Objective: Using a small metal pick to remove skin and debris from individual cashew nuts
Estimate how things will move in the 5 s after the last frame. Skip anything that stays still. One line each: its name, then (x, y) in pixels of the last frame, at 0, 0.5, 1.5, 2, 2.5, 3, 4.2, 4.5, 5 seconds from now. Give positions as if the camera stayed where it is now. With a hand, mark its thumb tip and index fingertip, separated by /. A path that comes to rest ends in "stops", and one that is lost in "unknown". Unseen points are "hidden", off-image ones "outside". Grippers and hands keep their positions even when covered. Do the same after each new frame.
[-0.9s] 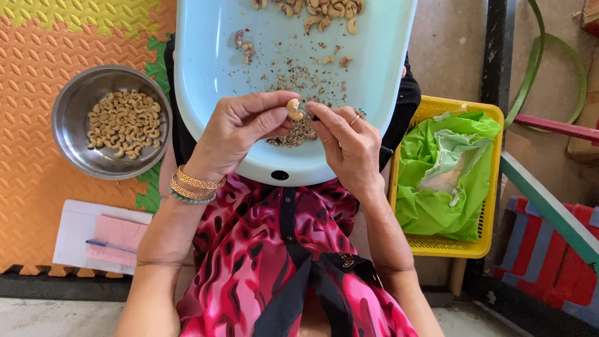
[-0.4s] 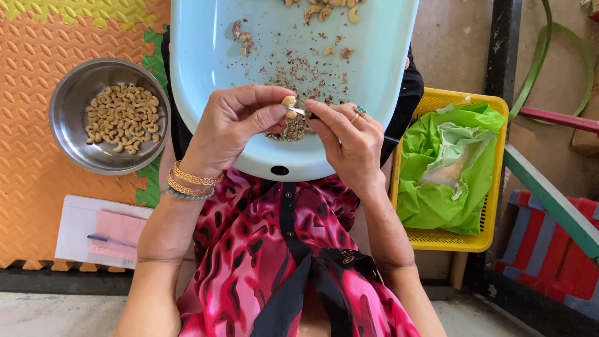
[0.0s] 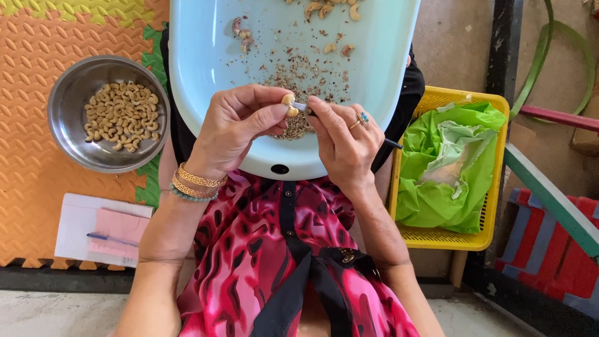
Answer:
small black-handled metal knife: (311, 110) (333, 115) (314, 121) (307, 121) (311, 114) (319, 114) (386, 96) (387, 99) (374, 100)
pale peeled cashew: (290, 104) (289, 103) (291, 105) (289, 105) (286, 102) (299, 116) hidden hidden hidden
cashew with reddish-brown skin: hidden hidden hidden hidden hidden hidden (313, 127) (313, 118) (314, 103)
left hand: (285, 109)/(289, 94) (284, 108)/(287, 90) (289, 115)/(282, 99) (287, 116)/(280, 103) (284, 112)/(276, 99) (294, 115)/(294, 114) (180, 73)/(177, 66) (313, 127)/(323, 125) (317, 98)/(325, 91)
right hand: (310, 112)/(311, 99) (313, 113)/(317, 96) (311, 125)/(306, 103) (309, 128)/(304, 109) (315, 120)/(312, 102) (308, 120)/(307, 107) (379, 104)/(367, 92) (379, 106)/(370, 95) (364, 107)/(359, 94)

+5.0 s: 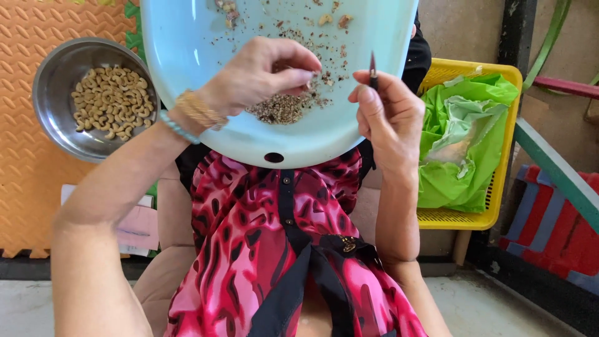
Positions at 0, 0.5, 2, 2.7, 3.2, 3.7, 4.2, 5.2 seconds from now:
small black-handled metal knife: (373, 81) (328, 92) (324, 103) (301, 106) (300, 104) (301, 101) (299, 104) (317, 104)
cashew with reddish-brown skin: (307, 86) (290, 73) (285, 82) (279, 84) (281, 84) (281, 81) (282, 85) (295, 95)
left hand: (311, 80)/(320, 72) (284, 84)/(293, 60) (281, 89)/(286, 62) (279, 90)/(276, 67) (284, 91)/(279, 73) (283, 88)/(275, 71) (282, 90)/(278, 74) (285, 99)/(293, 82)
right hand: (362, 89)/(356, 75) (328, 99)/(318, 87) (316, 103)/(308, 81) (302, 110)/(292, 83) (304, 111)/(297, 88) (305, 107)/(297, 86) (302, 110)/(293, 86) (290, 101)/(290, 83)

